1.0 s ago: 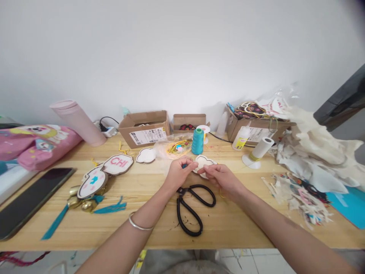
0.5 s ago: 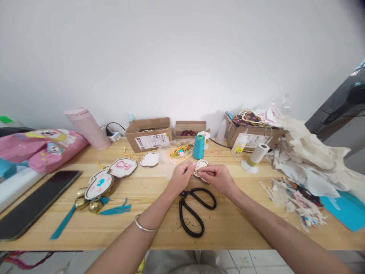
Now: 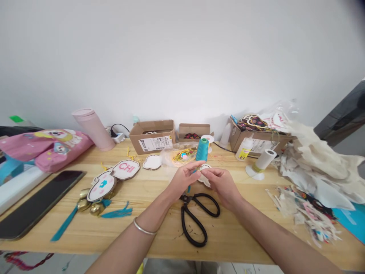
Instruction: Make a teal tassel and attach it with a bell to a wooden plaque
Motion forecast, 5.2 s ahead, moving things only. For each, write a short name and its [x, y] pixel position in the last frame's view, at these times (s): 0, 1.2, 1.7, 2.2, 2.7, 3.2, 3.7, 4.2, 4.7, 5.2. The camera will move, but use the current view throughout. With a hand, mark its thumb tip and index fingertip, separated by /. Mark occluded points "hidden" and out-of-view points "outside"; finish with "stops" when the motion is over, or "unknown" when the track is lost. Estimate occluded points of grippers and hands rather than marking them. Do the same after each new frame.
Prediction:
cloud-shaped wooden plaque with yellow cord: [204, 174] [205, 173] [206, 177] [205, 174] [204, 174] [206, 172] [210, 170] stops
small teal tassel: [189, 186] hidden [189, 172] [188, 172] [187, 173] [186, 173] [191, 173] [190, 172] [191, 172] [194, 178]
left hand: [203, 171]/[205, 165] [200, 168]/[194, 179] [202, 171]/[204, 165] [202, 170]/[200, 171] [196, 180]/[194, 175] [198, 173]/[196, 171] [204, 172]/[201, 166] [203, 171]/[202, 165] [204, 172]/[203, 163] [206, 175]/[208, 167]

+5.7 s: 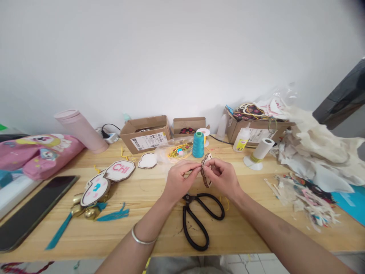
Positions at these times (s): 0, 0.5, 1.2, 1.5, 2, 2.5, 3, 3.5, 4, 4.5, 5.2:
cloud-shaped wooden plaque with yellow cord: [206, 169] [206, 169] [196, 166] [198, 180] [206, 183] [204, 201] [202, 188] [202, 188] [203, 189] stops
small teal tassel: [187, 174] [188, 173] [180, 157] [176, 149] [181, 181] [186, 187] [186, 183] [186, 179] [191, 168] [189, 166] [187, 172]
left hand: [199, 169]/[204, 166] [198, 169]/[202, 168] [191, 156]/[195, 154] [193, 143]/[196, 141] [213, 165]/[209, 173] [212, 173]/[211, 181] [196, 156]/[199, 158] [200, 160]/[200, 158] [204, 168]/[198, 164] [202, 162]/[201, 155] [200, 159]/[202, 170]
right hand: [204, 167]/[205, 171] [203, 168]/[204, 173] [195, 168]/[189, 163] [196, 156]/[194, 165] [203, 158]/[203, 164] [201, 159]/[199, 165] [196, 170]/[193, 165] [200, 158]/[196, 168] [198, 164]/[193, 163] [202, 158]/[199, 160] [200, 161]/[201, 172]

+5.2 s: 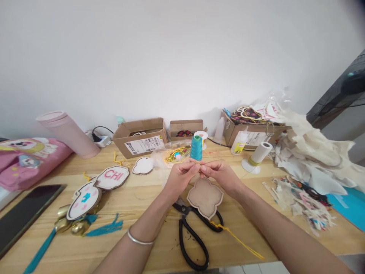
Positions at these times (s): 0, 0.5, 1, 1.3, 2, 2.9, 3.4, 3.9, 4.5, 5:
cloud-shaped wooden plaque with yellow cord: [205, 198] [206, 199] [206, 198] [206, 198] [208, 198] [210, 203] [207, 201] [209, 202] stops
left hand: [200, 165]/[202, 177] [198, 166]/[197, 168] [198, 165]/[201, 164] [197, 164]/[199, 164] [192, 163]/[194, 155] [198, 164]/[201, 163] [188, 158]/[193, 158] [180, 147]/[182, 148] [187, 143]/[185, 144] [187, 144]/[185, 144]
right hand: [200, 167]/[201, 178] [198, 171]/[193, 167] [199, 168]/[195, 163] [198, 168]/[196, 166] [206, 161]/[207, 166] [198, 169]/[196, 171] [199, 167]/[202, 172] stops

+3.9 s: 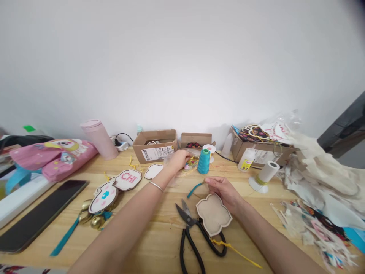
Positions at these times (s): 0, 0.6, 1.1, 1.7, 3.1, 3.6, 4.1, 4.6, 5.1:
cloud-shaped wooden plaque with yellow cord: [214, 214] [215, 215] [215, 215] [215, 215] [205, 210] stops
small teal tassel: [194, 189] [196, 187] [196, 188] [196, 187] [201, 183] [199, 183] [199, 184] hidden hidden
glue bottle with yellow label: [247, 159] [247, 159] [247, 159] [247, 159] [247, 159] [248, 154] [226, 168] [229, 169] [237, 155]
left hand: [189, 158]/[191, 159] [196, 154]/[194, 155] [196, 155]/[194, 155] [198, 157]/[199, 157] [200, 175]/[201, 176] [198, 173]/[199, 173] [199, 175]/[200, 175] [197, 177]/[201, 176] [202, 180]/[205, 178]
right hand: [205, 179]/[207, 183] [206, 179]/[208, 184] [205, 180]/[208, 185] [205, 180]/[209, 185] [237, 159]/[243, 150] [239, 156]/[256, 150] [222, 172]/[226, 162] [229, 178]/[235, 162] [235, 160]/[245, 153]

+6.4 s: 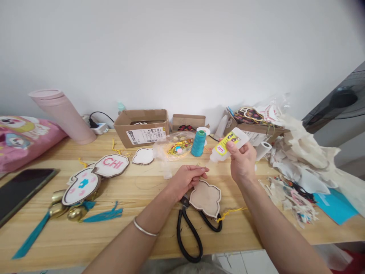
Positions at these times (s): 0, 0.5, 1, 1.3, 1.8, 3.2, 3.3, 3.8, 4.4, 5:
right hand: [228, 141]/[230, 133] [228, 142]/[232, 133] [235, 136]/[228, 133] [242, 133]/[229, 132] [238, 136]/[232, 135] [229, 143]/[228, 138] stops

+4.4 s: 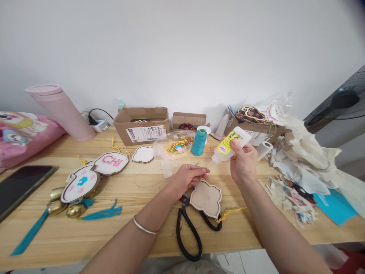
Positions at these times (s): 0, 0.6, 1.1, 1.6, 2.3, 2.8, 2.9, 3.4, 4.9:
glue bottle with yellow label: [230, 145] [230, 145] [231, 145] [230, 146] [227, 147] [229, 147] [230, 147] [222, 151] [225, 149]
right hand: [232, 140]/[231, 138] [231, 141]/[231, 138] [231, 141]/[231, 138] [230, 142]/[230, 139] [225, 145]/[225, 140] [226, 146]/[228, 140] [226, 146]/[227, 141] [214, 155]/[218, 147] [220, 150]/[221, 144]

